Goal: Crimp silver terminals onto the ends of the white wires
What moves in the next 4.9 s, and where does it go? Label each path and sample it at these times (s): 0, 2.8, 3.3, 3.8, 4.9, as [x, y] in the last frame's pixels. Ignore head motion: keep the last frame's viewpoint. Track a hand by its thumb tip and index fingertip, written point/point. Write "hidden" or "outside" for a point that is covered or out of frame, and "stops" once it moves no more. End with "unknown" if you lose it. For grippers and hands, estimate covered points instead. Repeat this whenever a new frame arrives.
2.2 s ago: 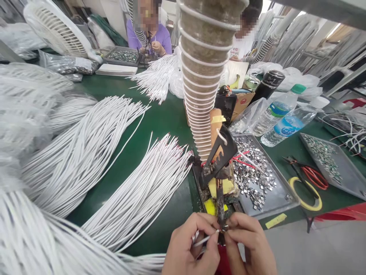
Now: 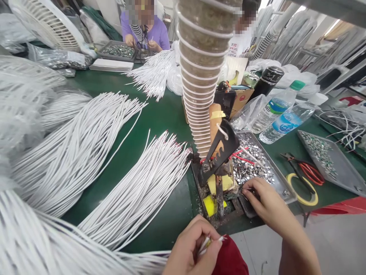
small bunch of white wires: [205, 244] [220, 251] hidden hidden [200, 233]
left hand: [214, 238]/[216, 249] [215, 251]/[226, 261] unknown
right hand: [245, 188]/[245, 193] [227, 251]/[227, 253] [254, 215]/[251, 197] [246, 191]/[245, 194] [234, 232]/[230, 236]

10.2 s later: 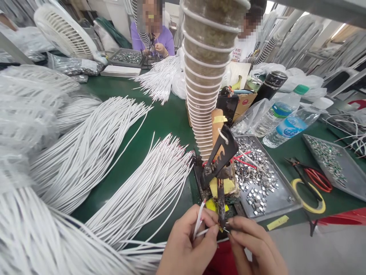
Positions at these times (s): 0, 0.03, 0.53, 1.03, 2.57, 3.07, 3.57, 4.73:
small bunch of white wires: [199, 226] [199, 226] [202, 232] [214, 250] [220, 249] [212, 245] [204, 241] [198, 227]
silver terminal: [228, 228] [228, 228] [233, 236] hidden hidden hidden hidden hidden
silver terminal: hidden hidden hidden hidden hidden hidden [246, 208] [227, 225]
left hand: [219, 226]/[213, 235] [219, 226]/[213, 236] [219, 236]/[214, 245] [224, 253]/[219, 258] unknown
right hand: [235, 232]/[231, 238] [235, 232]/[231, 238] [237, 236]/[238, 244] [239, 253]/[229, 247] [228, 250]/[227, 253] [252, 199]/[246, 197] [250, 211]/[246, 212] [234, 230]/[230, 235]

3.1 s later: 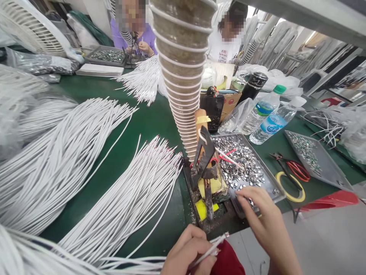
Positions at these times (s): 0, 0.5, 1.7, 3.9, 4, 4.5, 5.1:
small bunch of white wires: [202, 248] [195, 245] [187, 232] [205, 249] [201, 251] [194, 250] [190, 239]
silver terminal: hidden [235, 206] [217, 225] [227, 237] [226, 237] hidden hidden
silver terminal: hidden hidden hidden [239, 192] [239, 201] [217, 237] [217, 227]
right hand: [240, 197]/[235, 195] [238, 209]/[235, 210] [224, 230]/[220, 235] [242, 196]/[241, 200] [242, 205]/[241, 211] [224, 237]/[221, 241] [226, 232]/[220, 238]

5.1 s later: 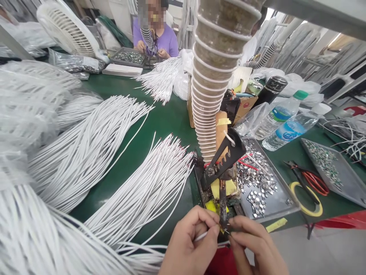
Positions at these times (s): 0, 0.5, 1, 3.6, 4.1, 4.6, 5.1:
small bunch of white wires: [201, 236] [202, 240] [208, 255] [205, 246] stops
silver terminal: [228, 228] [234, 239] [234, 243] hidden hidden hidden hidden
left hand: [222, 226]/[214, 234] [218, 236]/[215, 242] [193, 221]/[202, 221] [217, 240]/[219, 250] [214, 239]/[215, 250] [214, 241]/[217, 252] [225, 240]/[219, 250]
right hand: [236, 235]/[231, 239] [246, 230]/[243, 238] [251, 208]/[252, 213] [246, 194]/[243, 196] [251, 199]/[245, 198] [234, 243]/[228, 243] [232, 242]/[229, 241]

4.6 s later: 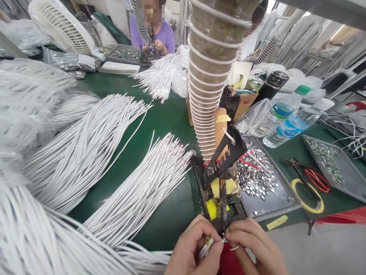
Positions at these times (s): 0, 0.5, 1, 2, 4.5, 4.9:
small bunch of white wires: [206, 247] [205, 246] [201, 235] [218, 252] hidden [204, 248]
left hand: [214, 240]/[217, 250] [225, 239]/[219, 249] [217, 229]/[214, 240] [224, 249]/[229, 261] unknown
right hand: [234, 242]/[229, 242] [232, 241]/[229, 240] [237, 236]/[234, 239] [238, 246]/[236, 243] [246, 220]/[243, 222] [231, 242]/[230, 244]

